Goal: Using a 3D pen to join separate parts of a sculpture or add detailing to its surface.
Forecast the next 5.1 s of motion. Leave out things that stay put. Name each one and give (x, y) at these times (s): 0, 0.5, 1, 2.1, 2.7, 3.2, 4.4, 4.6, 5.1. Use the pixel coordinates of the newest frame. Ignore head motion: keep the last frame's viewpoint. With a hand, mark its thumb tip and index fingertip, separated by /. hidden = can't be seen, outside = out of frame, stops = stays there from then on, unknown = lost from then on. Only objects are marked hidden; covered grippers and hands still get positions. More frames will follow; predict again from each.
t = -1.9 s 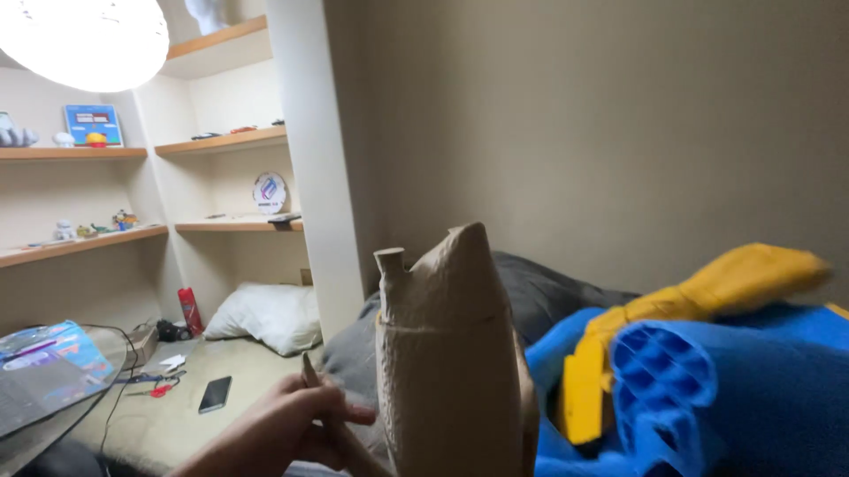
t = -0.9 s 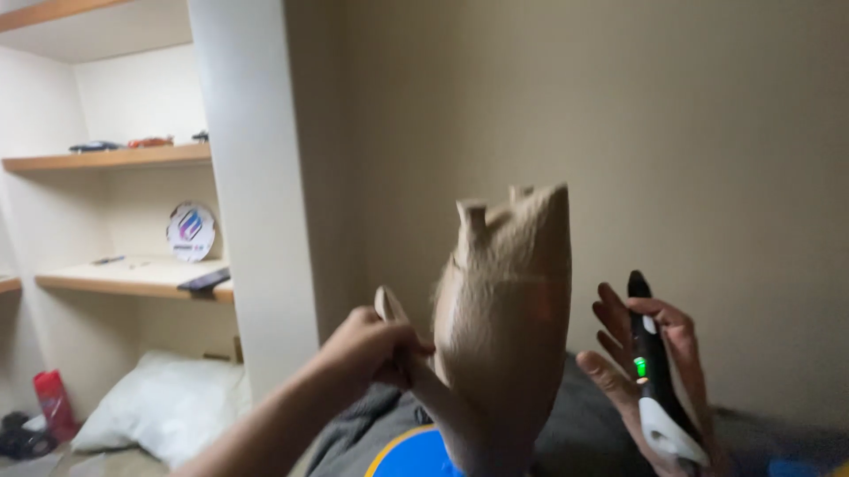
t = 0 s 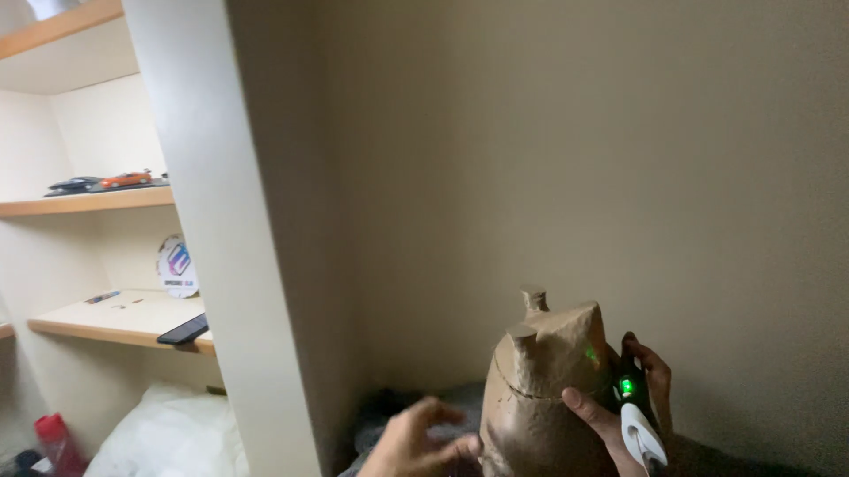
beige 3D-printed sculpture: (547, 404) (545, 424) (512, 426) (505, 440) (503, 439) (483, 444) (545, 443) stops
black and white 3D pen: (635, 411) (643, 458) (592, 452) (564, 469) (538, 468) outside (717, 439) (686, 428) (665, 451)
left hand: (489, 426)/(482, 414) (526, 437)/(510, 310) (488, 386)/(491, 329) (528, 461)/(513, 354) (521, 448)/(504, 360) (516, 463)/(501, 362) (515, 466)/(506, 357) (515, 468)/(505, 357) (518, 474)/(507, 359)
right hand: (570, 390)/(642, 349) (643, 395)/(637, 378) (602, 385)/(587, 374) (557, 397)/(549, 389) (559, 431)/(547, 424) (528, 416)/(509, 410) (664, 411)/(639, 401) (628, 403)/(616, 395) (588, 430)/(589, 431)

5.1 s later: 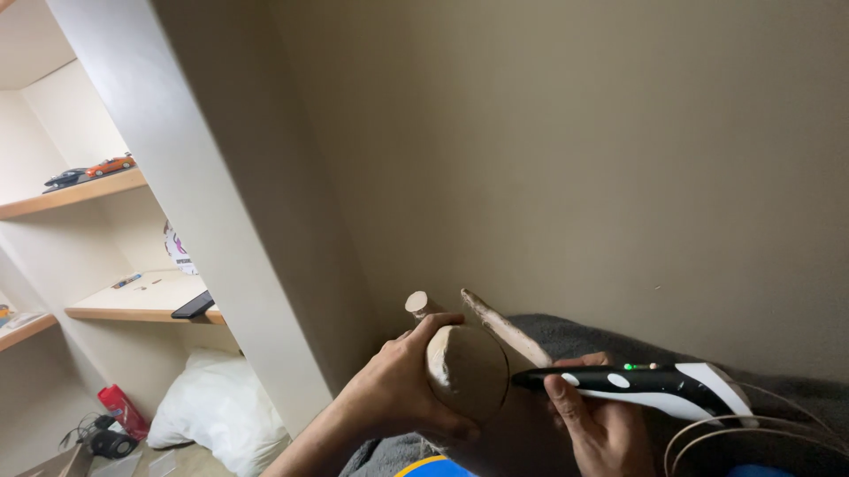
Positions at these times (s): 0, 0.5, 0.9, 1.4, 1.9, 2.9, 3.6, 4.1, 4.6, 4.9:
black and white 3D pen: (637, 386) (630, 393) (630, 401) (628, 402) (633, 388) (627, 421) (636, 402) (627, 378) (635, 402) (634, 420)
right hand: (556, 374)/(562, 374) (542, 380)/(550, 381) (541, 394)/(555, 395) (539, 396)/(553, 394) (544, 376)/(557, 379) (533, 406)/(554, 406) (540, 391)/(558, 395) (543, 367)/(561, 370) (564, 385)/(569, 393) (542, 404)/(558, 403)

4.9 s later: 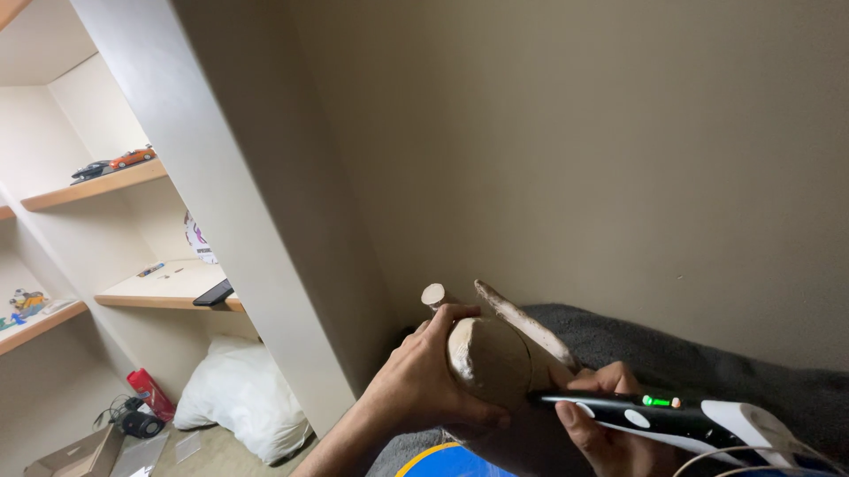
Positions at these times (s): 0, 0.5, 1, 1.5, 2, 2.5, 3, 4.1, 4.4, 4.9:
black and white 3D pen: (658, 420) (658, 421) (664, 391) (668, 411) (656, 431) (661, 409) (660, 391) (650, 423) (660, 407) (663, 417)
right hand: (562, 401)/(578, 401) (560, 406)/(579, 400) (571, 377)/(586, 380) (575, 394)/(588, 393) (560, 408)/(579, 405) (566, 391)/(582, 390) (567, 374)/(586, 374) (557, 402)/(575, 397) (562, 388)/(580, 387) (570, 389)/(591, 388)

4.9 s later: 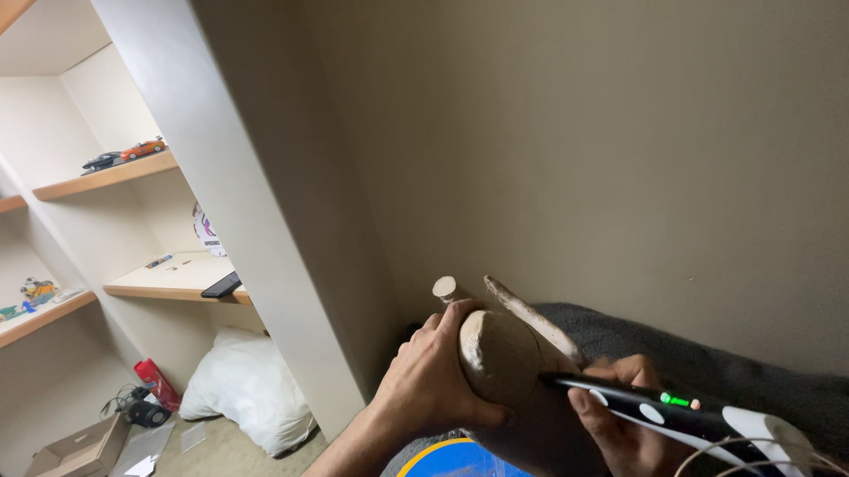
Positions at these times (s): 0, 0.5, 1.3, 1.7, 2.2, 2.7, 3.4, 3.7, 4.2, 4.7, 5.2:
black and white 3D pen: (674, 419) (658, 442) (681, 420) (671, 434) (681, 412) (678, 427) (681, 418) (681, 421) (671, 436) (682, 416) (685, 431)
right hand: (579, 389)/(601, 388) (569, 404)/(590, 400) (579, 386)/(600, 388) (574, 400)/(596, 397) (578, 390)/(602, 389) (578, 403)/(595, 396) (578, 394)/(601, 395) (580, 392)/(601, 392) (571, 403)/(590, 399) (580, 389)/(602, 390) (579, 398)/(600, 398)

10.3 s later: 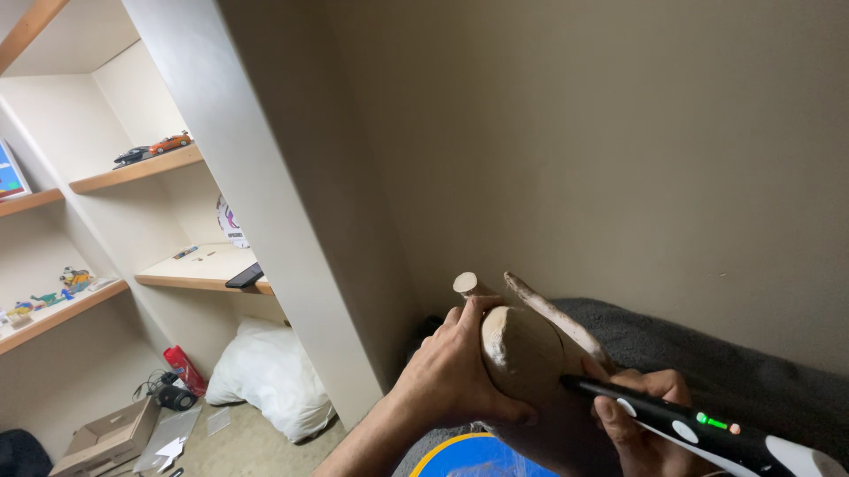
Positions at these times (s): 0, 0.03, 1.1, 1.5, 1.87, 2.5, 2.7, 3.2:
black and white 3D pen: (710, 436) (710, 436) (716, 431) (714, 435) (705, 442) (710, 433) (705, 440) (713, 408)
right hand: (600, 395)/(622, 394) (600, 395)/(622, 394) (605, 394)/(626, 393) (607, 397)/(629, 397) (599, 403)/(622, 404) (606, 394)/(623, 392) (603, 401)/(621, 398) (613, 383)/(626, 378)

